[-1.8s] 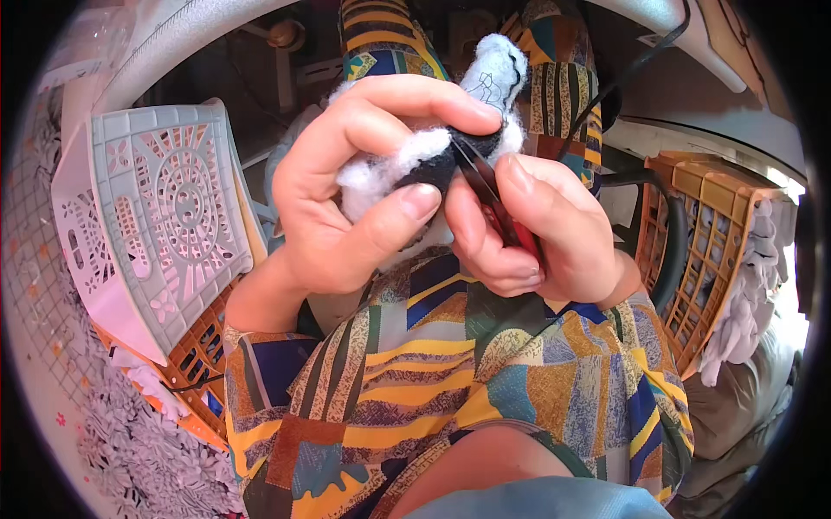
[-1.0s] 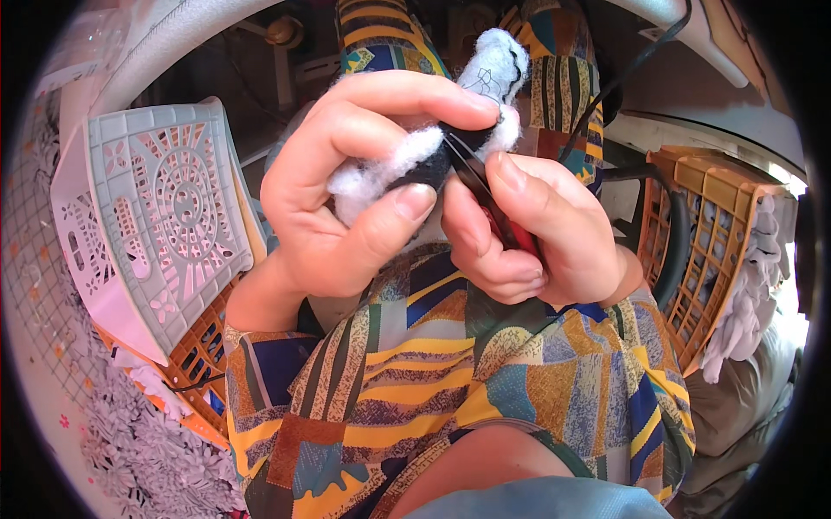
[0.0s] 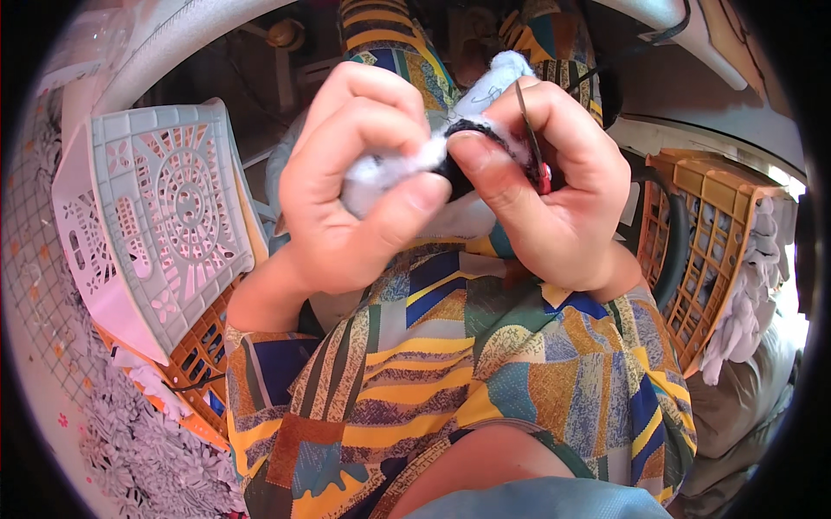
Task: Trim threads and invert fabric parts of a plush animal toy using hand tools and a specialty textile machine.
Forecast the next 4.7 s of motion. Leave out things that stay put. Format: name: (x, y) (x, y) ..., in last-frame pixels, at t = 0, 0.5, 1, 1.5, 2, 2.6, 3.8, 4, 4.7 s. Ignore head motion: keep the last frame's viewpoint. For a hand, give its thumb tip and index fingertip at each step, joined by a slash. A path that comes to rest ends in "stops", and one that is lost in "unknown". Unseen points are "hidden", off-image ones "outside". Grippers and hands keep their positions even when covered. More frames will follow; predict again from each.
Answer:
pale blue and black plush toy skin: (441, 156) (453, 168) (459, 170) (450, 156) (445, 144) (453, 147) (450, 146) (452, 160) (455, 171)
red-handled thread snips: (536, 156) (551, 116) (528, 118) (555, 228) (491, 209) (493, 210) (449, 165) (573, 189) (550, 119)
left hand: (439, 192)/(423, 161) (428, 156)/(427, 157) (444, 174)/(427, 164) (429, 157)/(415, 147) (429, 169)/(421, 152) (439, 174)/(424, 161) (422, 170)/(420, 158) (420, 163)/(411, 158) (431, 157)/(434, 159)
right hand: (464, 152)/(476, 133) (488, 120)/(485, 134) (479, 128)/(471, 136) (631, 191)/(515, 231) (492, 163)/(462, 249) (492, 155)/(465, 247) (471, 189)/(455, 232) (490, 237)/(502, 142) (503, 119)/(494, 127)

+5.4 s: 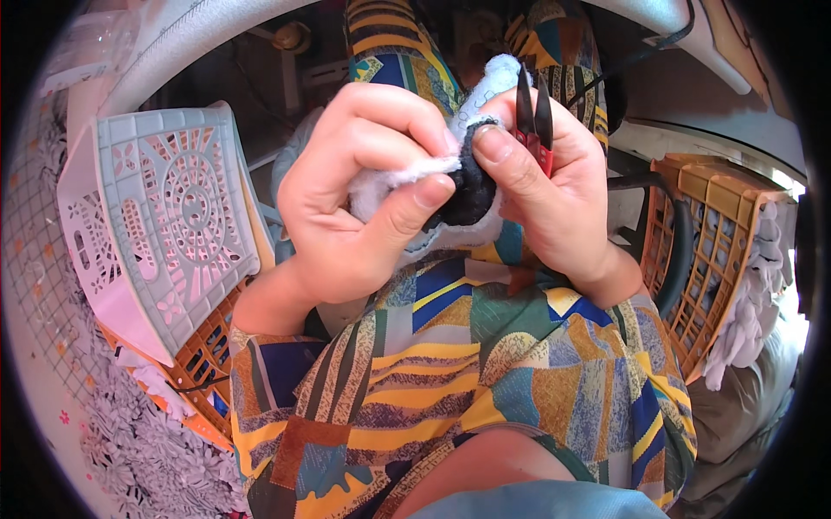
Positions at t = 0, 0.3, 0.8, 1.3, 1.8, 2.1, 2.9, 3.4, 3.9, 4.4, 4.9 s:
pale blue and black plush toy skin: (465, 175) (466, 179) (432, 153) (431, 156) (430, 159) (434, 161) (443, 163) (463, 161) (465, 174) (468, 175) (479, 147)
red-handled thread snips: (535, 132) (534, 124) (492, 214) (489, 215) (489, 216) (489, 215) (469, 181) (555, 219) (566, 148) (584, 170) (539, 263)
left hand: (448, 186)/(427, 175) (453, 201)/(431, 179) (453, 191)/(431, 171) (456, 192)/(433, 173) (451, 188)/(435, 175) (447, 191)/(439, 172) (457, 201)/(445, 174) (435, 168)/(427, 157) (440, 174)/(436, 166) (447, 177)/(434, 165) (426, 165)/(446, 135)
right hand: (476, 139)/(471, 141) (481, 128)/(477, 115) (505, 179)/(466, 242) (500, 172)/(464, 239) (500, 173)/(462, 242) (499, 175)/(464, 242) (493, 177)/(473, 239) (520, 256)/(497, 181) (502, 143)/(501, 148) (509, 157)/(515, 154) (476, 219)/(490, 184)

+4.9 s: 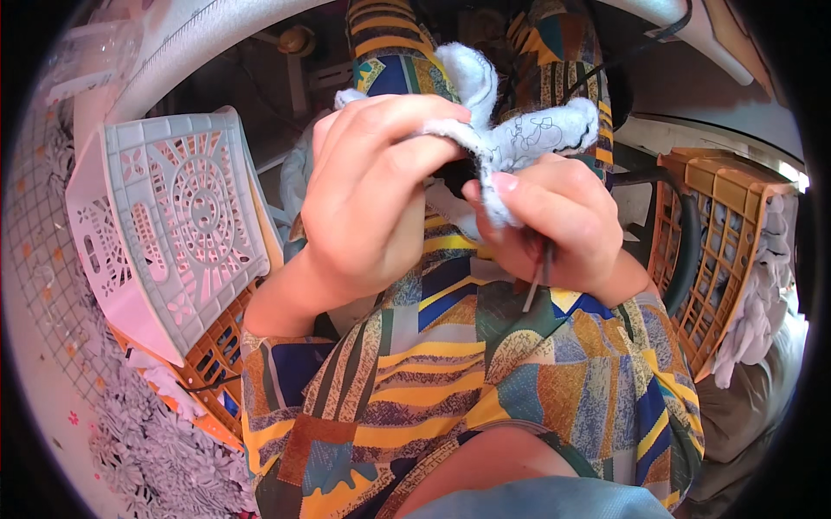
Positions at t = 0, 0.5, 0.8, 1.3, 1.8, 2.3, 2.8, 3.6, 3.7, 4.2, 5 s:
pale blue and black plush toy skin: (478, 145) (460, 152) (449, 152) (455, 158) (446, 150) (453, 144) (448, 143) (440, 141) (438, 142) (447, 149) (449, 148)
red-handled thread snips: (540, 259) (587, 177) (546, 143) (542, 127) (530, 139) (512, 170) (483, 162) (480, 148) (480, 149) (532, 138) (529, 132)
left hand: (427, 165)/(445, 134) (434, 147)/(440, 144) (438, 151)/(443, 147) (432, 146)/(441, 147) (442, 152)/(441, 139) (426, 139)/(425, 126) unknown
right hand: (478, 217)/(488, 181) (519, 151)/(510, 129) (479, 155)/(486, 132) (499, 133)/(494, 128) (464, 166)/(472, 128) (503, 177)/(500, 151) (474, 167)/(474, 171) (472, 157)/(479, 163) (470, 159)/(484, 162) (479, 140)/(487, 113) (477, 145)/(481, 124)

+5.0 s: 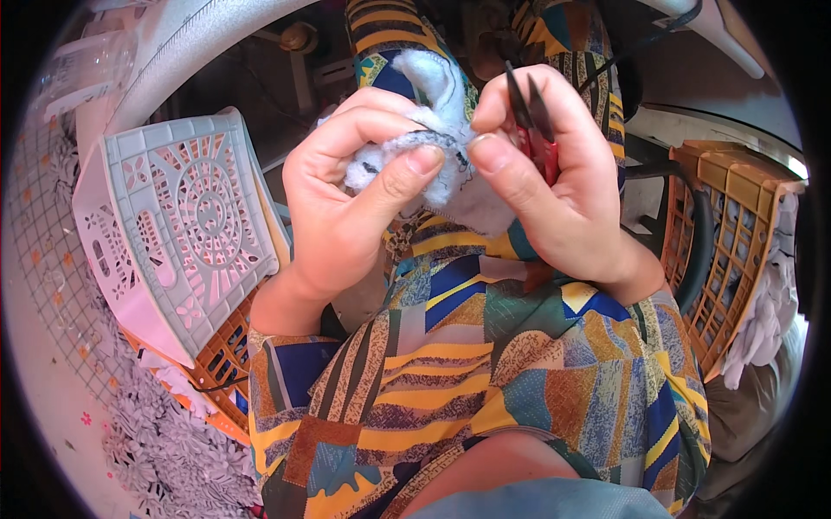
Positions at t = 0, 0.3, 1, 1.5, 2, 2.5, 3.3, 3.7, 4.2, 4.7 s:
red-handled thread snips: (536, 132) (558, 137) (634, 130) (539, 154) (578, 118) (530, 181) (524, 167) stops
left hand: (433, 161)/(428, 150) (427, 156)/(421, 149) (423, 154)/(419, 152) (436, 148)/(432, 149) (435, 150)/(443, 140) (423, 146)/(431, 140) (422, 150)/(421, 142) (423, 148)/(425, 145) (418, 147)/(422, 140) (420, 155)/(422, 137)
right hand: (480, 147)/(484, 124) (505, 145)/(511, 135) (598, 137)/(592, 104) (477, 155)/(492, 138) (545, 125)/(522, 108) (491, 184)/(508, 171) (490, 167)/(502, 158) (490, 169)/(502, 160) (489, 179)/(504, 165) (487, 177)/(499, 166)

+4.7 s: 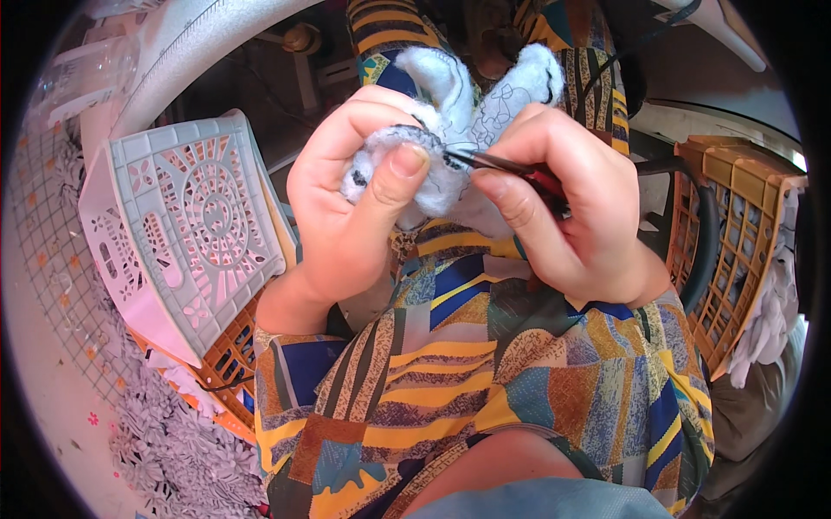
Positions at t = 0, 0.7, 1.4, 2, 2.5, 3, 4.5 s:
pale blue and black plush toy skin: (448, 140) (452, 154) (447, 159) (457, 183) (451, 157) (442, 159) (433, 150)
red-handled thread snips: (522, 170) (531, 176) (583, 175) (554, 128) (617, 114) (544, 144) (517, 189)
left hand: (420, 154)/(422, 136) (439, 172)/(435, 152) (423, 157)/(433, 145) (445, 168)/(459, 149) (416, 140)/(436, 128) (431, 174)/(416, 154) (419, 150)/(411, 136)
right hand: (488, 175)/(500, 164) (496, 180)/(505, 164) (515, 191)/(536, 137) (469, 148)/(493, 112) (546, 94)/(533, 68) (474, 158)/(470, 141) (474, 190)/(479, 169)

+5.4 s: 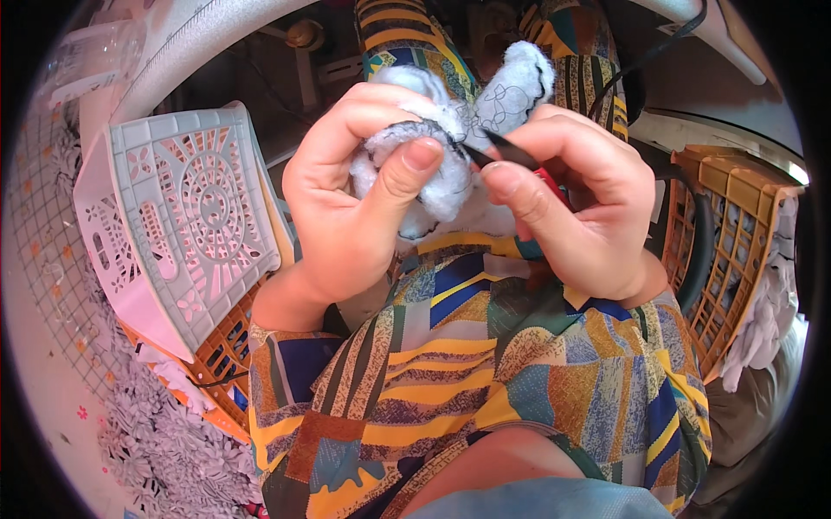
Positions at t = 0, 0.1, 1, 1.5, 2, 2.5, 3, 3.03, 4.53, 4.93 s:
red-handled thread snips: (532, 171) (535, 166) (529, 189) (522, 194) (513, 192) (565, 151) (582, 151) (596, 151) hidden (530, 159)
left hand: (439, 154)/(424, 139) (442, 159)/(427, 144) (457, 163)/(449, 142) (441, 149)/(433, 145) (445, 150)/(433, 145) (441, 147)/(434, 143) (436, 139)/(429, 135) (435, 138)/(430, 135) (393, 111)/(406, 102) (412, 117)/(423, 111)
right hand: (501, 170)/(501, 159) (498, 171)/(498, 160) (528, 123)/(487, 168) (536, 137)/(481, 178) (525, 139)/(474, 184) (581, 98)/(523, 112) (536, 170)/(535, 148) (556, 169)/(549, 147) unknown

